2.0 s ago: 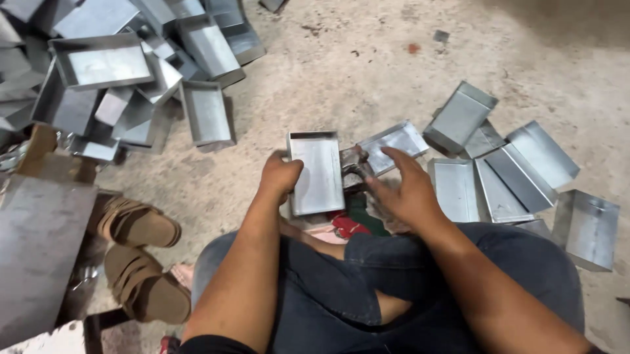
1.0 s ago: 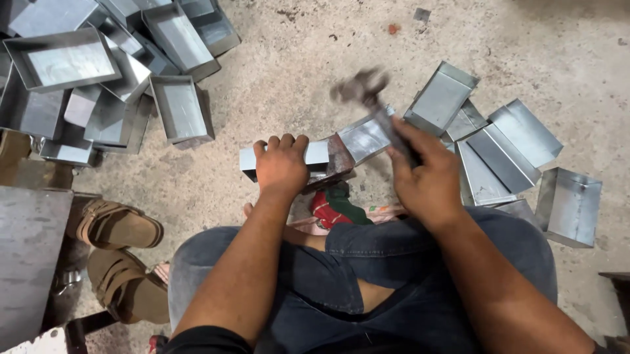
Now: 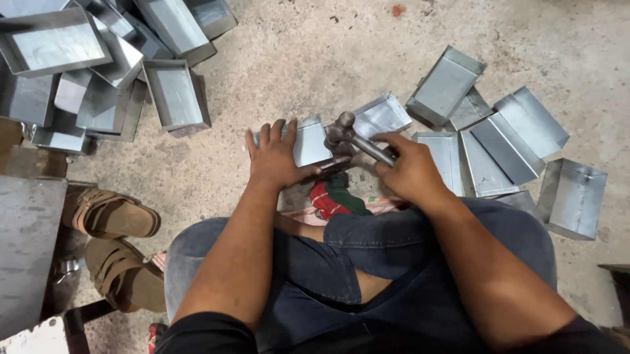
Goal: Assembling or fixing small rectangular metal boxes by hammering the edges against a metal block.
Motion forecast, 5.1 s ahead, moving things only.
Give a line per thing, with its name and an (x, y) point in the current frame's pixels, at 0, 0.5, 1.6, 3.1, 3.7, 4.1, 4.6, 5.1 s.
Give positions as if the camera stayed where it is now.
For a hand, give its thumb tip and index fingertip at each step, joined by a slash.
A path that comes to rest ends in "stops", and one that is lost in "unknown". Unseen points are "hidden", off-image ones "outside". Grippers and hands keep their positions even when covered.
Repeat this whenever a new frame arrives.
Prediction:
ball-peen hammer: (362, 144) (398, 109) (366, 133) (354, 148) (443, 96) (363, 154) (336, 195) (336, 195)
rectangular sheet-metal box: (293, 146) (298, 163) (291, 152) (289, 150) (279, 162) (277, 160) hidden hidden
rectangular sheet-metal box: (379, 118) (379, 118) (379, 118) (379, 118) (379, 118) (379, 118) (366, 134) (379, 139)
left hand: (319, 179)/(290, 118) (280, 172)/(277, 121) (287, 155)/(291, 135) (293, 182)/(273, 123) (282, 159)/(254, 142) (278, 176)/(246, 121) outside (306, 156)/(290, 136)
right hand: (378, 166)/(373, 139) (401, 139)/(411, 112) (369, 150)/(362, 123) (369, 163)/(359, 141) (407, 139)/(427, 126) (359, 163)/(366, 145) (362, 158)/(373, 133) (361, 183)/(364, 152)

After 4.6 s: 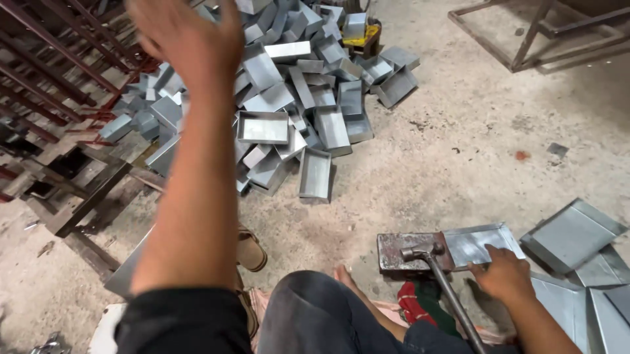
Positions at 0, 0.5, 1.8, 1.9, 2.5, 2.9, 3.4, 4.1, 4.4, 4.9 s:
ball-peen hammer: (440, 277) (440, 277) (440, 277) (453, 282) (515, 240) (519, 236) (486, 251) (491, 242) (466, 245) (497, 222)
rectangular sheet-metal box: (480, 246) (496, 255) (399, 232) (393, 219) (391, 244) (395, 250) (401, 248) (410, 249) (406, 251) (411, 247)
left hand: (240, 19)/outside (418, 245)/(407, 224) (388, 231)/(384, 224) (375, 223)/(371, 204) (396, 246)/(403, 237) (400, 245)/(402, 242) (402, 260)/(396, 216) (398, 280)/(408, 226) stops
right hand: (470, 270)/(488, 249) (464, 295)/(474, 264) (458, 270)/(471, 255) (445, 280)/(451, 266) (509, 269)/(515, 247) (504, 265)/(515, 239) (487, 274)/(492, 247) (492, 268)/(496, 248) (473, 269)/(470, 247) (488, 252)/(496, 230)

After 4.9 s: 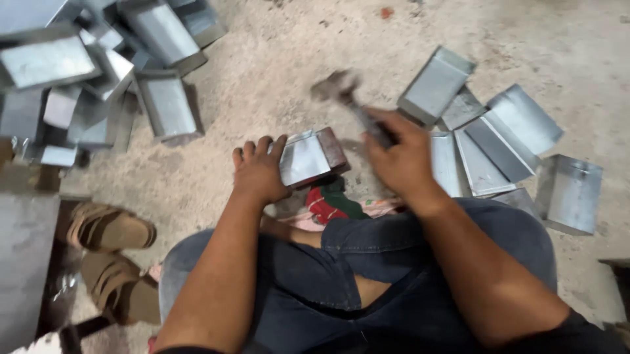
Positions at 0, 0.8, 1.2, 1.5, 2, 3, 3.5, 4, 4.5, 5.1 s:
ball-peen hammer: (356, 108) (343, 169) (349, 152) (369, 129) (524, 114) (463, 120) (374, 139) (351, 139) (533, 209) (543, 197)
rectangular sheet-metal box: (293, 160) (282, 158) (274, 160) (289, 165) (275, 159) (291, 161) (294, 162) (302, 162) (291, 134) (279, 174)
left hand: (291, 195)/(285, 137) (284, 186)/(274, 134) (297, 174)/(264, 134) (292, 177)/(271, 129) (277, 161)/(283, 138) (298, 195)/(278, 135) (295, 197)/(281, 139) (299, 196)/(292, 135) (309, 176)/(266, 119) (282, 166)/(255, 144)
right hand: (365, 139)/(366, 113) (354, 181)/(346, 164) (357, 165)/(357, 144) (376, 150)/(381, 129) (478, 122)/(525, 89) (440, 143)/(466, 134) (378, 158)/(376, 131) (357, 152)/(351, 126) (412, 156)/(427, 134) (384, 177)/(387, 151)

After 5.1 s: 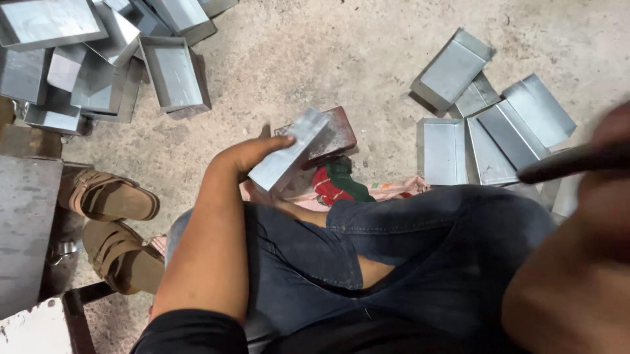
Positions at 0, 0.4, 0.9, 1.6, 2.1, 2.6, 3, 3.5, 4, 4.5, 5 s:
ball-peen hammer: (581, 160) (371, 120) (382, 104) (357, 114) (356, 105) (350, 155) (348, 162) (348, 162) (348, 162) (356, 149) (400, 71)
rectangular sheet-metal box: (289, 149) (289, 150) (292, 135) (293, 139) (292, 144) outside hidden hidden hidden hidden hidden
rectangular sheet-metal box: (453, 69) (453, 69) (453, 69) (453, 69) (453, 69) (453, 69) (453, 69) (446, 64) (317, 68) (249, 117) (275, 134)
left hand: (294, 141)/(266, 118) (292, 146)/(267, 125) (297, 171)/(281, 108) (292, 172)/(287, 110) (288, 177)/(290, 117) (77, 24)/outside (247, 58)/(195, 30) (329, 138)/(318, 119) (304, 99)/(308, 112) (272, 119)/(277, 82) (294, 136)/(299, 116)
right hand: (400, 153)/(406, 126) (371, 141)/(375, 123) (382, 131)/(387, 104) (365, 136)/(369, 114) (355, 130)/(360, 111) (355, 154)/(359, 135) (438, 97)/(455, 79) (421, 131)/(439, 92) (381, 129)/(386, 103) (352, 156)/(358, 132) (399, 119)/(405, 92)

